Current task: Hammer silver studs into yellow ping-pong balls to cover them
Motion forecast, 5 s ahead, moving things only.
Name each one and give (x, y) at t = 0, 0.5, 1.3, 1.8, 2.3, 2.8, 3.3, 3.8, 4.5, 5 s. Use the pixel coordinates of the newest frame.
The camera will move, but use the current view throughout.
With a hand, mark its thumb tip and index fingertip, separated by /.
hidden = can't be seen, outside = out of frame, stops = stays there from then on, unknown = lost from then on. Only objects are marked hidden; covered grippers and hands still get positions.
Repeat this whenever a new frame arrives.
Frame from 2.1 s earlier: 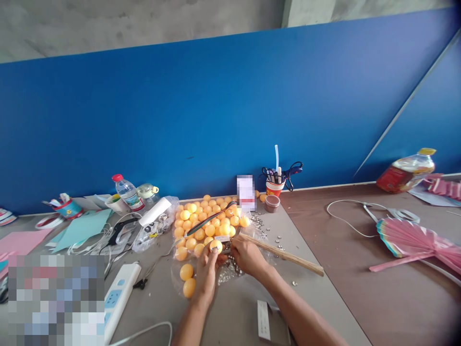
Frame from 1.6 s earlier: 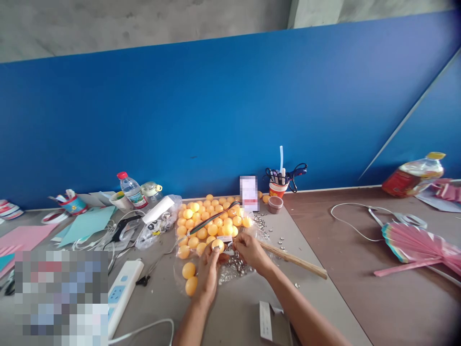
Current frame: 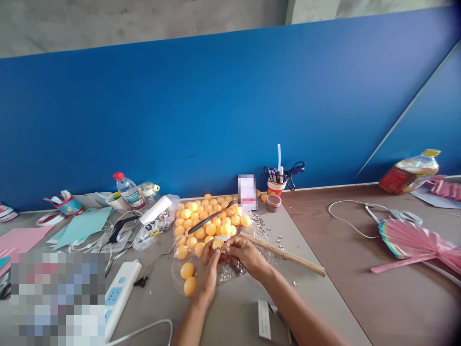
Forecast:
right hand: (223, 248)/(227, 250) (224, 249)/(228, 251) (223, 247)/(229, 253) (222, 247)/(228, 254) (222, 248)/(227, 254) (223, 250)/(228, 255) (222, 250)/(226, 254) (221, 248)/(228, 251) (239, 255)/(236, 260) (238, 248)/(235, 249)

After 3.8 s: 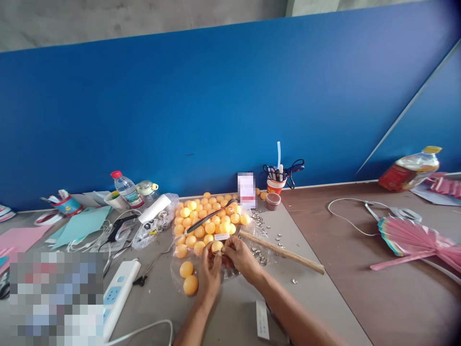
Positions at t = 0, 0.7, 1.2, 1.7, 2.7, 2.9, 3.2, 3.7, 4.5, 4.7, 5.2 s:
right hand: (220, 247)/(227, 250) (238, 254)/(235, 258) (238, 247)/(234, 247) (229, 240)/(233, 243) (221, 247)/(227, 251) (221, 247)/(227, 250) (221, 247)/(227, 252) stops

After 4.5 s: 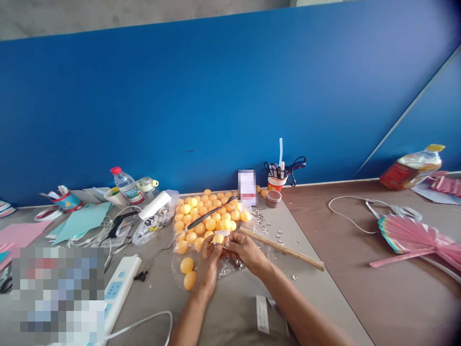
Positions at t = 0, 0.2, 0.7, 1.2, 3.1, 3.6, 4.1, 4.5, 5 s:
right hand: (222, 243)/(228, 248) (222, 243)/(228, 249) (223, 246)/(228, 250) (222, 246)/(228, 249) (229, 245)/(230, 244) (236, 250)/(233, 252) (233, 251)/(232, 253) (235, 247)/(233, 250) (229, 235)/(236, 240)

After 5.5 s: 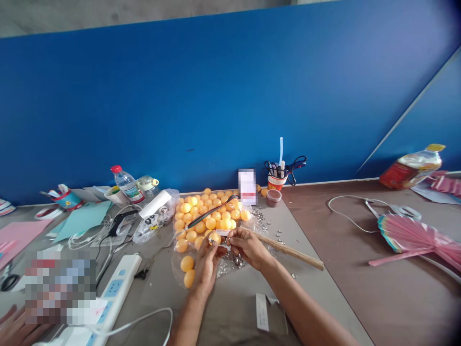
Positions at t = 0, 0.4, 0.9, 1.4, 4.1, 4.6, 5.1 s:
right hand: (227, 240)/(230, 239) (223, 243)/(228, 245) (222, 243)/(228, 245) (223, 242)/(228, 243) (225, 246)/(227, 248) (225, 246)/(226, 246) (226, 240)/(231, 241)

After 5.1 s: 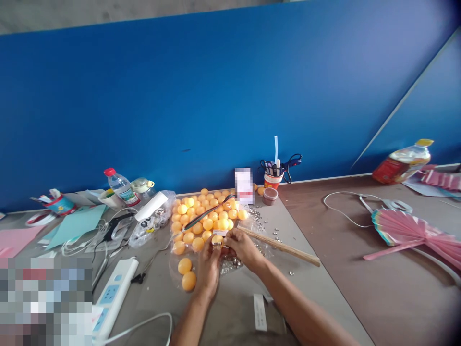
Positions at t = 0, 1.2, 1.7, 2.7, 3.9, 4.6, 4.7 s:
right hand: (224, 240)/(228, 242) (235, 246)/(232, 249) (234, 242)/(233, 242) (226, 237)/(229, 236) (223, 241)/(227, 242) (220, 242)/(226, 244) (220, 244)/(225, 245)

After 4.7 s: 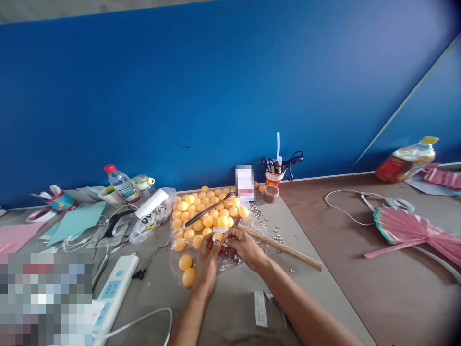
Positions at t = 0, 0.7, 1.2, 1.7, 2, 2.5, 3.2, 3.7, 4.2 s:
right hand: (221, 241)/(226, 243) (223, 243)/(225, 244) (226, 244)/(225, 245) (226, 246)/(224, 245) (226, 246)/(224, 245) (225, 245)/(227, 243) (235, 245)/(233, 247) (231, 238)/(231, 239) (223, 239)/(226, 242)

